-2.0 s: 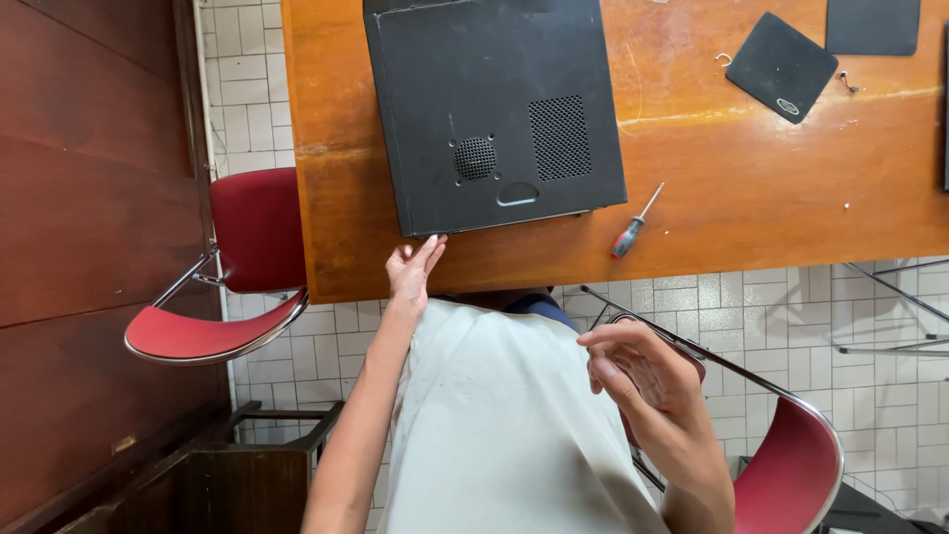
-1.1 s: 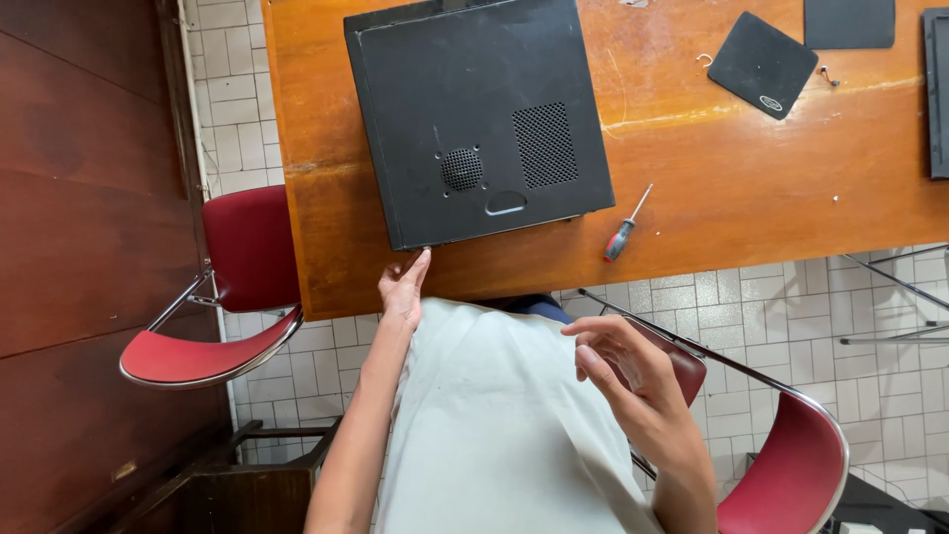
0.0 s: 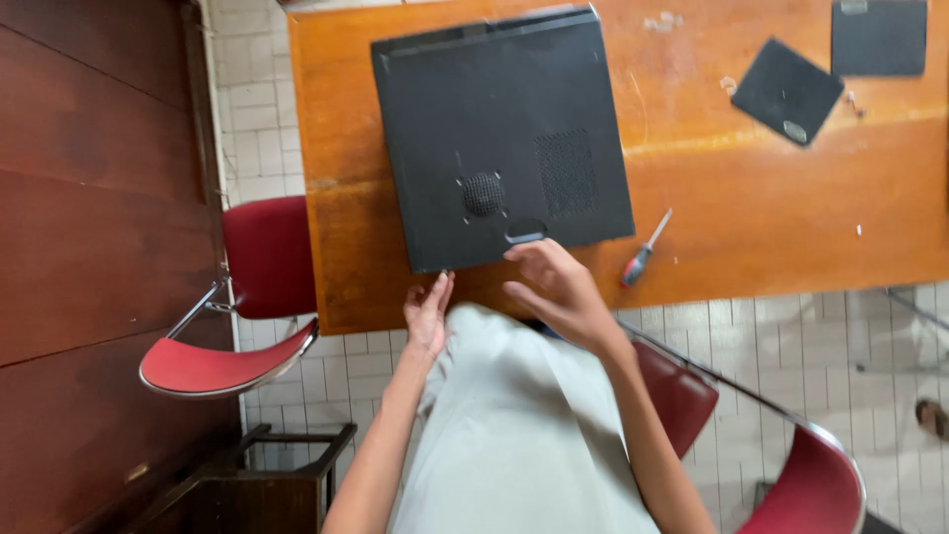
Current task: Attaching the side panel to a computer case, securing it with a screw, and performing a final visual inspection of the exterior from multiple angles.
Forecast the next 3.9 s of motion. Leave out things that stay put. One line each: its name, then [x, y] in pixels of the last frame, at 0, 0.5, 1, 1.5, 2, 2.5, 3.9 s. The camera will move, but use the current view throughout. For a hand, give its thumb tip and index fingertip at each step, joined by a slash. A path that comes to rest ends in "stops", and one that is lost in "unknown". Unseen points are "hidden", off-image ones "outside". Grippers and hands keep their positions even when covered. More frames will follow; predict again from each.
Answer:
left hand: [444, 280]/[427, 288] [443, 273]/[414, 265] [441, 276]/[415, 264] [435, 275]/[389, 223] [442, 275]/[406, 201] [417, 162]/[404, 138] [426, 19]/[420, 28]
right hand: [506, 291]/[507, 260] [450, 284]/[432, 228] [447, 281]/[431, 229] [448, 278]/[429, 228] [444, 270]/[431, 224] [444, 270]/[434, 224] [424, 268]/[393, 212]

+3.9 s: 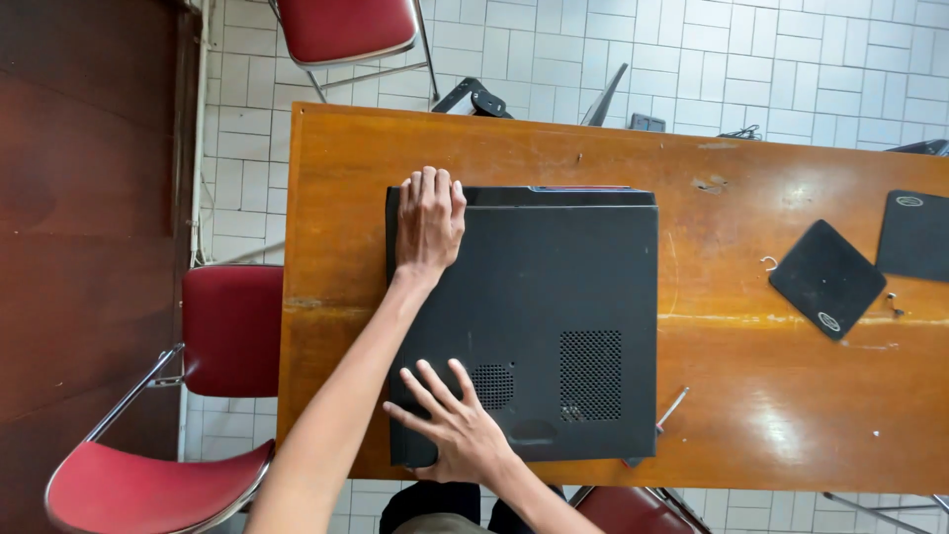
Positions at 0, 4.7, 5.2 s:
small white twist tie: [768, 263] [690, 351] [564, 394]
right hand: [410, 483]/[383, 412] [699, 354]/[700, 352] [568, 397]/[568, 389]

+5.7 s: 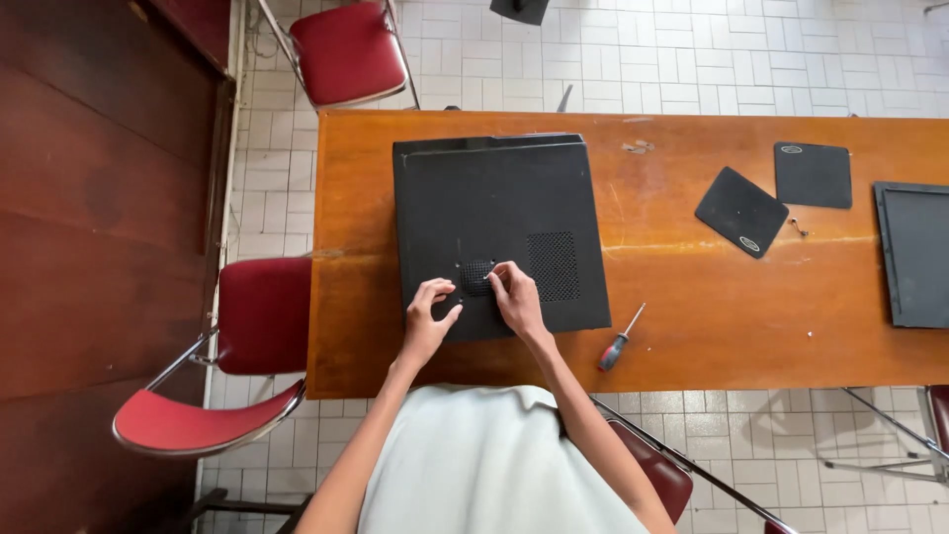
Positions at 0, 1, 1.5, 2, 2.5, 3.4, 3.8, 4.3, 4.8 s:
black computer case: [500, 237] [500, 237] [500, 237] [500, 237] [500, 237] [499, 233] [497, 242] [498, 265] [477, 281]
small white twist tie: [488, 277] [469, 300] [485, 289] [494, 286] [525, 276] [741, 307] stops
left hand: [460, 304]/[454, 287] [458, 308]/[456, 308] [459, 309]/[458, 300] [460, 312]/[460, 301] [471, 312]/[468, 285] [467, 297]/[454, 258] [400, 276]/[396, 285] [409, 200]/[415, 221] [483, 132]/[467, 160]
right hand: [490, 274]/[492, 272] [463, 311]/[463, 311] [484, 297]/[482, 297] [491, 297]/[492, 297] [528, 280]/[526, 281] [576, 292]/[585, 284] [585, 255]/[579, 257] [582, 337]/[581, 330] [465, 381]/[482, 392]

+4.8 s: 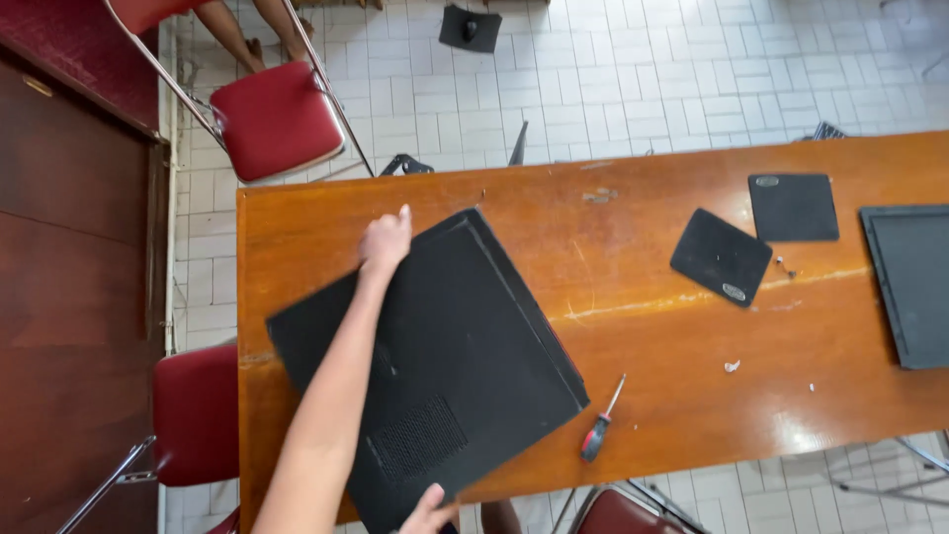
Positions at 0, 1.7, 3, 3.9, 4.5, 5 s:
black computer case: [426, 371] [402, 376] [399, 525] outside [419, 371] [429, 354]
left hand: [411, 208]/[401, 235] [533, 333]/[480, 281] outside outside [413, 468]/[432, 446] [422, 451]/[419, 403]
right hand: [425, 485]/[446, 491] [413, 483]/[399, 488] [593, 439]/[598, 409] [480, 469]/[527, 472] [499, 450]/[537, 447] [481, 427]/[526, 406]

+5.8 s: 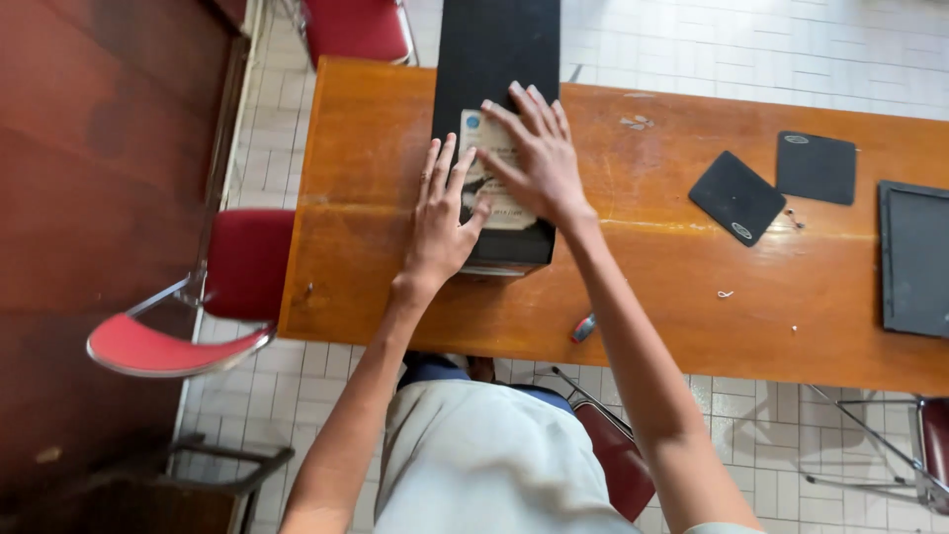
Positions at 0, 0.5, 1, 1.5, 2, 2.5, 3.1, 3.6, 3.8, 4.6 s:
black computer case: [497, 133] [495, 155] [483, 229] [489, 221] [488, 218] [475, 190] [461, 150] [460, 137] [457, 137] [486, 169]
left hand: [487, 194]/[474, 149] [496, 247]/[461, 181] [490, 247]/[458, 197] [489, 260]/[462, 190] [467, 261]/[463, 191] [426, 254]/[446, 192] [529, 140]/[475, 54] [521, 146]/[469, 52] [515, 154]/[477, 71] [421, 148]/[363, 111]
right hand: [477, 152]/[482, 103] [471, 139]/[485, 84] [498, 170]/[516, 167] [502, 183]/[519, 145] [517, 214]/[535, 177] [464, 286]/[500, 242] [528, 419]/[520, 401] [591, 376]/[584, 369] [568, 382]/[561, 376] [595, 135]/[611, 104]

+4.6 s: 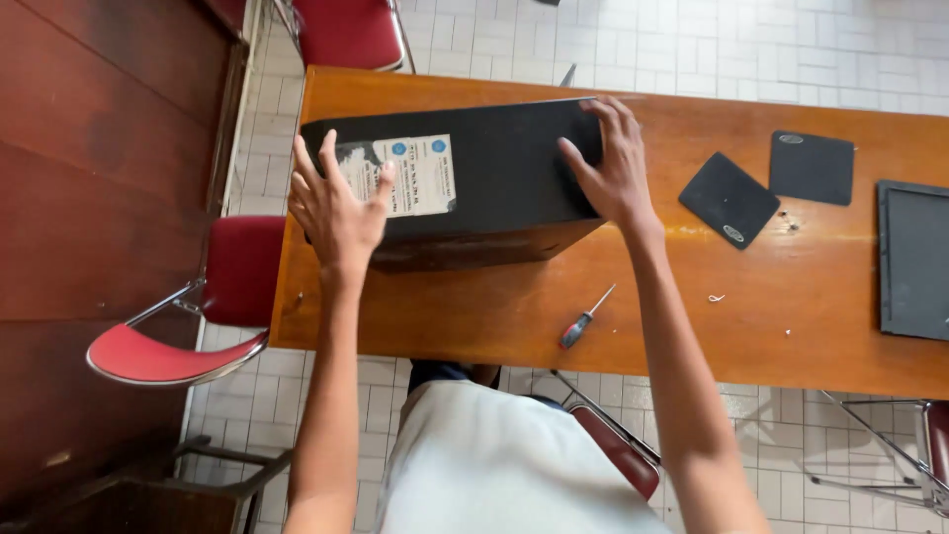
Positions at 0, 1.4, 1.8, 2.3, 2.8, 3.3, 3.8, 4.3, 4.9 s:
black computer case: [457, 181] [429, 201] [427, 194] [422, 195] [426, 194] [422, 186] [428, 173] [448, 170] [484, 171]
left hand: [390, 162]/[333, 126] [436, 42]/[427, 47] [479, 37]/[470, 35] [488, 40]/[463, 36] [488, 49]/[462, 42] [486, 47]/[463, 40] [420, 236]/[383, 188] [429, 251]/[383, 184] [423, 205]/[417, 133]
right hand: [565, 145]/[581, 114] [445, 294]/[483, 264] [450, 288]/[485, 261] [484, 306]/[491, 264] [590, 318]/[606, 277] [418, 281]/[426, 232] [428, 279]/[440, 217] [456, 232]/[504, 179] [457, 229]/[504, 203]

